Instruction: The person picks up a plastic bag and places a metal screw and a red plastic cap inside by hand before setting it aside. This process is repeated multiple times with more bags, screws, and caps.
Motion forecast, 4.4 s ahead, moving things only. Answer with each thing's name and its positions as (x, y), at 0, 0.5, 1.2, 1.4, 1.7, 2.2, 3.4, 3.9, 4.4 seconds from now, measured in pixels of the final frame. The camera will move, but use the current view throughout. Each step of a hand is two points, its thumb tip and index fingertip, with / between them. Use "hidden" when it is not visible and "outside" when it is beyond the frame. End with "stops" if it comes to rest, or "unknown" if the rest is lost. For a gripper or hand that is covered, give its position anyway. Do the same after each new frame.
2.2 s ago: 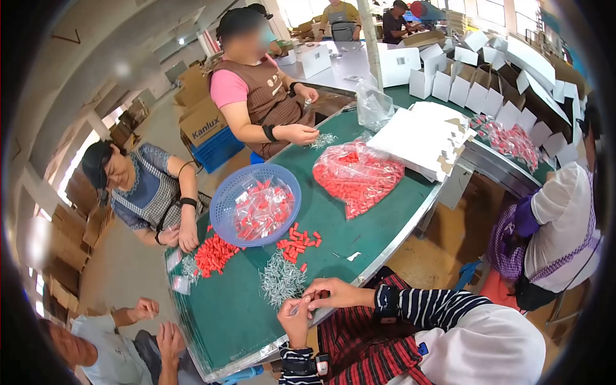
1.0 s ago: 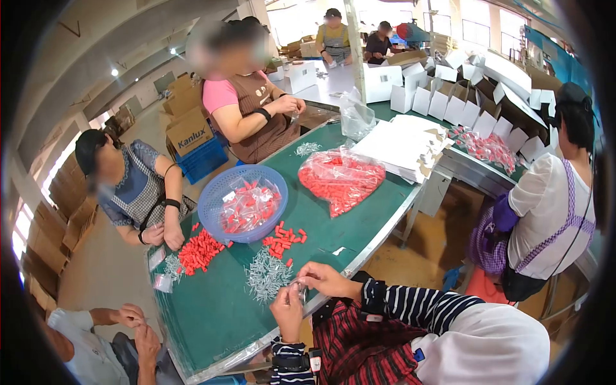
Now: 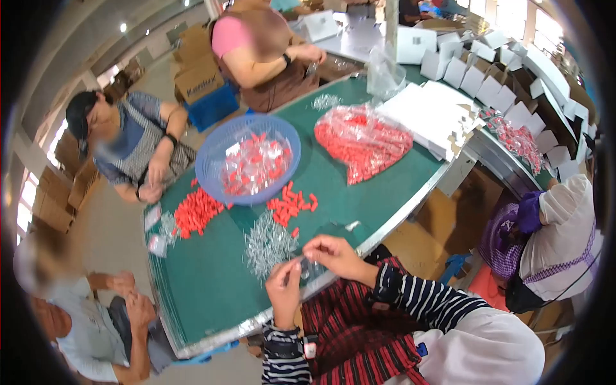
left hand: (298, 266)/(298, 261) (302, 270)/(297, 273) (301, 268)/(298, 267) (300, 266)/(299, 268) (294, 269)/(293, 271) (296, 272)/(295, 272) (317, 277)/(301, 257) (309, 273)/(296, 260) (308, 272)/(296, 258)
right hand: (308, 256)/(304, 252) (311, 259)/(305, 255) (309, 264)/(307, 259) (309, 264)/(307, 261) (310, 264)/(308, 260) (317, 275)/(303, 267) (325, 276)/(314, 274) (288, 247)/(277, 240) (302, 243)/(294, 239)

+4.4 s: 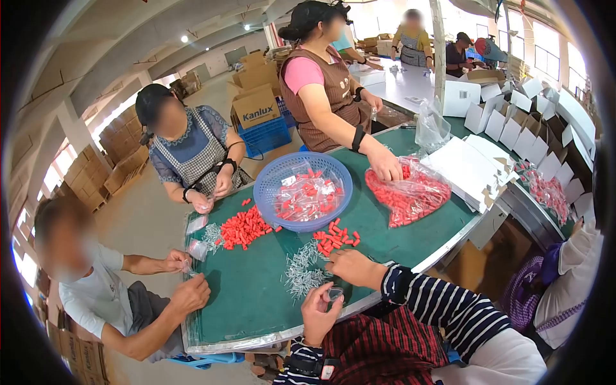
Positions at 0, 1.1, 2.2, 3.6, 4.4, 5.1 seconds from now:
small metal screw: hidden (345, 280) (335, 290) hidden hidden hidden
red plastic cap: hidden hidden hidden (357, 247) (346, 266) (338, 291)
right hand: (339, 273)/(333, 268) (348, 282)/(343, 278) (341, 290)/(333, 284) (361, 250)/(358, 241) (349, 274)/(344, 267) (342, 293)/(334, 283)

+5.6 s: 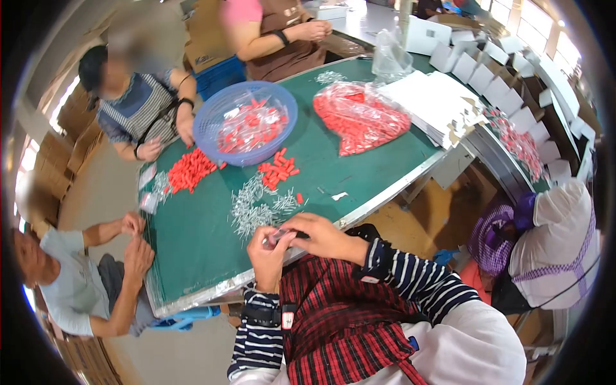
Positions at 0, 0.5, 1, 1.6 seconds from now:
right hand: (291, 243)/(284, 229) (291, 235)/(284, 228) (298, 226)/(292, 224) (296, 233)/(294, 232)

